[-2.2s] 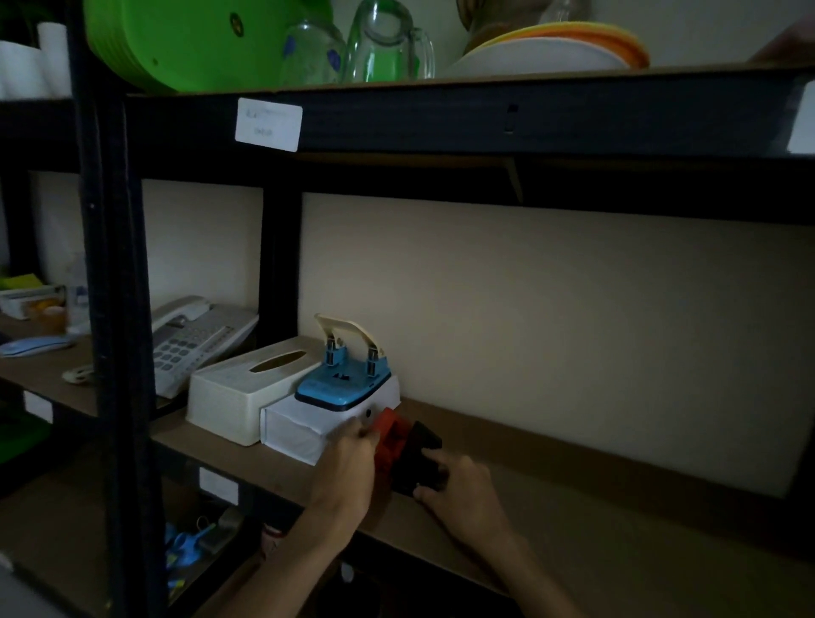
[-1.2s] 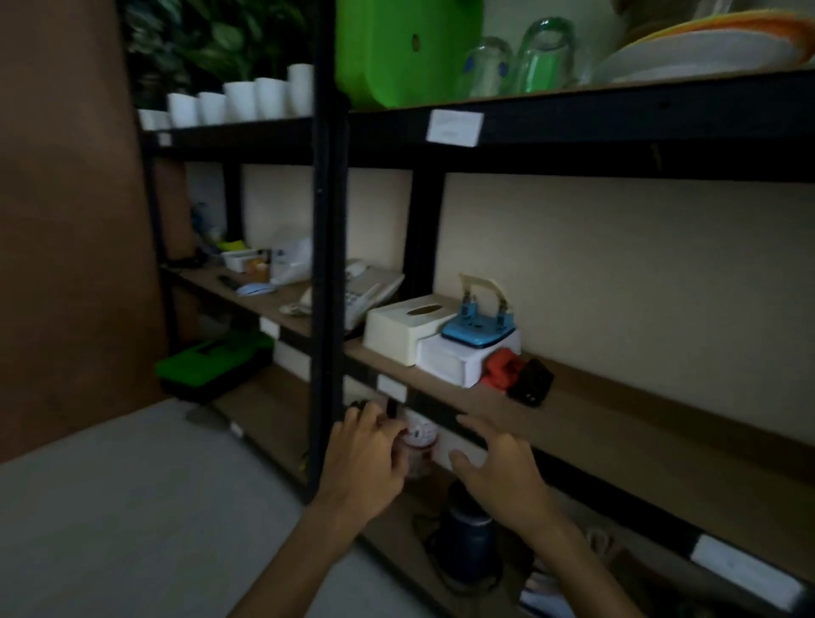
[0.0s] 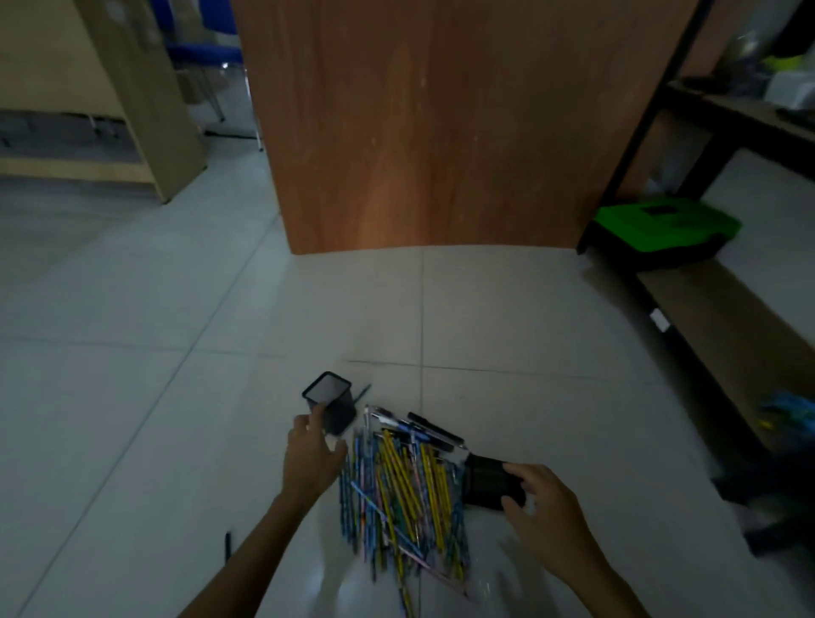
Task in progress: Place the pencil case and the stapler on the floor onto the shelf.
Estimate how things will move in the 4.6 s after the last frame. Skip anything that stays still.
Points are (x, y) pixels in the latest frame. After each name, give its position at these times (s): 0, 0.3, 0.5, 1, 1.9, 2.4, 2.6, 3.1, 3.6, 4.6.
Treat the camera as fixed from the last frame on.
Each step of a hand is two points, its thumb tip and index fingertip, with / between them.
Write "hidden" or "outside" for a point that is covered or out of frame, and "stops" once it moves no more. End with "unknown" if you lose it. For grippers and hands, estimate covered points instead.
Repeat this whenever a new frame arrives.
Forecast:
black mesh pen holder: (330, 401) (328, 398) (325, 398) (357, 404) (596, 508) outside hidden hidden hidden hidden
black mesh pen holder: (492, 483) (474, 465) (478, 463) (472, 473) (734, 581) hidden hidden hidden hidden hidden
left hand: (342, 447)/(321, 409) (341, 425)/(293, 404) (337, 418)/(295, 402) (370, 426)/(342, 404) (598, 549)/(566, 470) outside unknown
right hand: (501, 498)/(502, 466) (471, 473)/(467, 449) (481, 467)/(481, 445) (472, 491)/(476, 438) (699, 605)/(735, 541) unknown

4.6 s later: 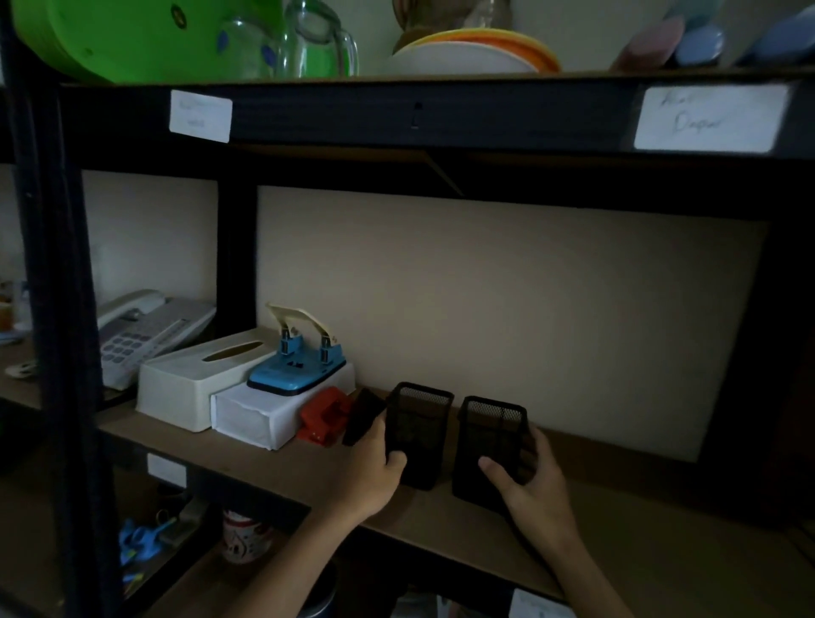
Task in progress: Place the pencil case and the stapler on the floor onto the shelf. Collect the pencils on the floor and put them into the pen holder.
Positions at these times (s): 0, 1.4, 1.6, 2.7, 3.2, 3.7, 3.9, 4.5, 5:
black mesh pen holder: (416, 435) (377, 511) (377, 511) hidden hidden hidden hidden hidden hidden
black mesh pen holder: (490, 452) outside hidden hidden hidden hidden hidden hidden hidden
right hand: (479, 459)/(519, 415) outside unknown

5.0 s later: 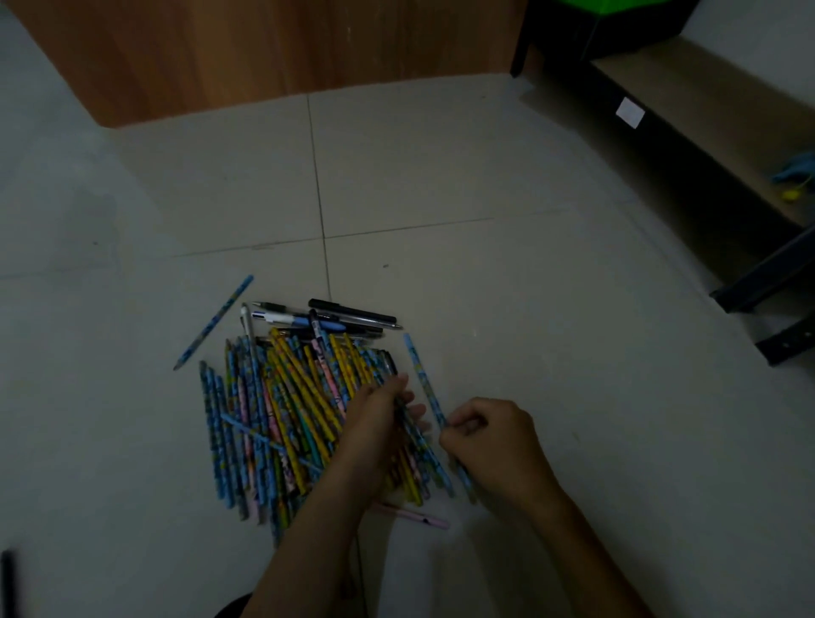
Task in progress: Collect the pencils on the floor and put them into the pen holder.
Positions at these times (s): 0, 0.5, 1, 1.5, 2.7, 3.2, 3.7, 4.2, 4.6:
bunch of yellow and blue pencils: (414, 436) (297, 411) (297, 414) (323, 413) (329, 400) (331, 407) (327, 411) (318, 410) (301, 413)
red pen: hidden hidden hidden hidden (377, 387) (379, 391) (429, 431) stops
left hand: (409, 377)/(413, 384) (290, 370)/(280, 362) (291, 374)/(276, 371) (326, 370)/(312, 375) (311, 364)/(313, 362) (321, 359)/(323, 359) (317, 365)/(315, 352) (312, 367)/(310, 365) (289, 370)/(283, 360)
right hand: (440, 435)/(445, 434) (373, 388)/(375, 386) (347, 399)/(358, 410) (371, 388)/(375, 400) (404, 381)/(394, 380) (393, 371)/(376, 374) (424, 384)/(417, 381) (396, 388)/(396, 398) (367, 397)/(383, 382)

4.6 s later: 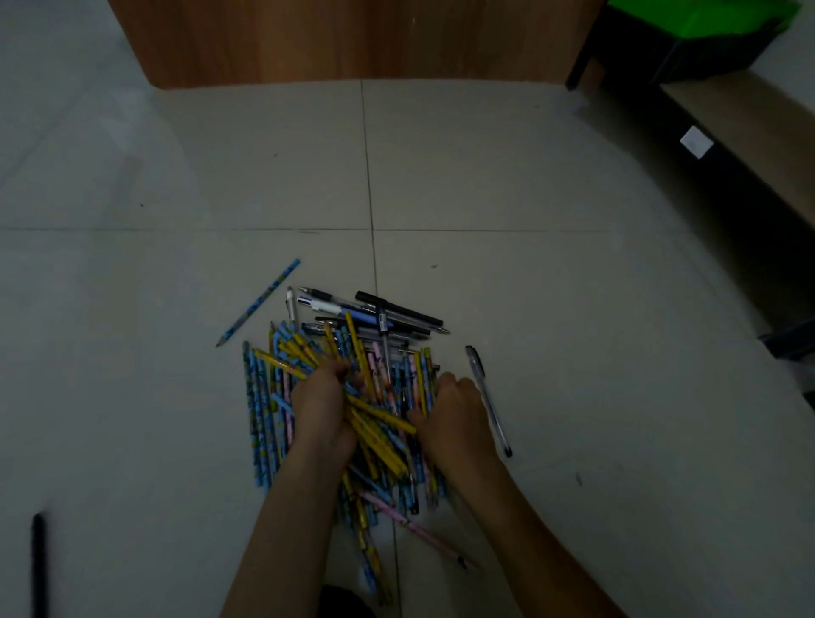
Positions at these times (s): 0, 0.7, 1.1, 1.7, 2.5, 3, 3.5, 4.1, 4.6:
bunch of yellow and blue pencils: (354, 410) (353, 407) (365, 409) (360, 409) (492, 471) outside hidden hidden hidden
bunch of pink, blue and yellow pencils: (428, 401) (445, 392) (492, 405) (437, 384) (634, 497) outside hidden hidden hidden
left hand: (345, 364)/(342, 353) (345, 365)/(340, 357) (363, 367)/(364, 361) (360, 364)/(358, 354) (533, 445)/(535, 431) outside unknown
right hand: (415, 401)/(430, 387) (438, 405)/(445, 407) (476, 381)/(467, 396) (419, 395)/(436, 397) (621, 472)/(597, 444) unknown

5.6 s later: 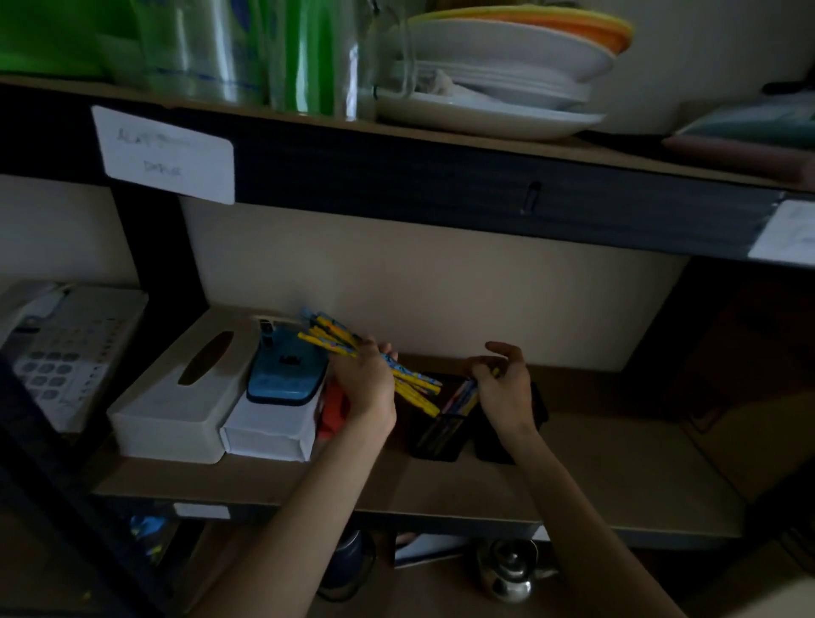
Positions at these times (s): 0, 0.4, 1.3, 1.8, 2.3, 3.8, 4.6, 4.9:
bunch of yellow and blue pencils: (372, 363) (411, 349) (430, 368) (430, 368) (430, 368) hidden hidden hidden
left hand: (365, 343)/(356, 336) (417, 331)/(406, 319) (449, 362)/(419, 309) (380, 463)/(365, 401) outside unknown
right hand: (476, 363)/(486, 346) (493, 364)/(498, 348) (487, 369)/(490, 346) (408, 449)/(410, 404) outside unknown

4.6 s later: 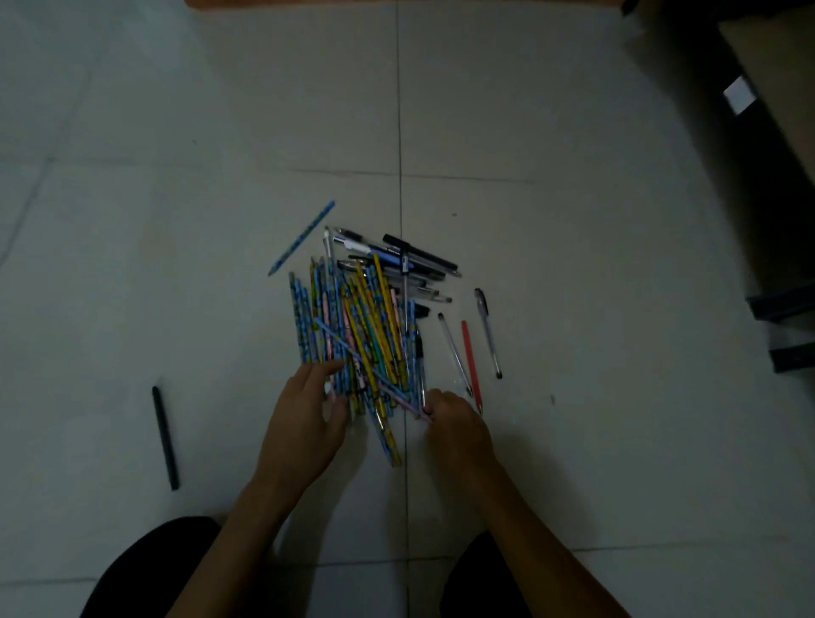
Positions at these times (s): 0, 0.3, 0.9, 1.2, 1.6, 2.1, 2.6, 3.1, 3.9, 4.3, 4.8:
pink patterned pencil: (401, 401) (416, 405) (315, 380) (311, 383) (317, 384) (330, 386) (300, 375) (302, 374) (302, 368) (282, 365) (292, 366)
small bunch of mostly yellow pencils: hidden hidden hidden hidden (386, 351) (361, 363) (312, 396) (321, 400) (319, 389) (302, 382) (309, 387)
left hand: (342, 393)/(340, 367) (363, 396)/(359, 379) (303, 356)/(314, 353) (301, 359)/(308, 352) (310, 362)/(312, 351) (326, 364)/(324, 355) (308, 365)/(316, 354) (315, 365)/(320, 354) (326, 361)/(329, 351) (299, 366)/(307, 363) (315, 361)/(321, 360)
right hand: (425, 411)/(425, 406) (436, 427)/(436, 431) (376, 330)/(384, 327) (375, 340)/(382, 332) (396, 351)/(391, 355) (356, 388)/(358, 394) (397, 354)/(404, 345) (402, 360)/(414, 356) (328, 391)/(343, 394) (350, 360)/(359, 365) (319, 380)/(341, 393)

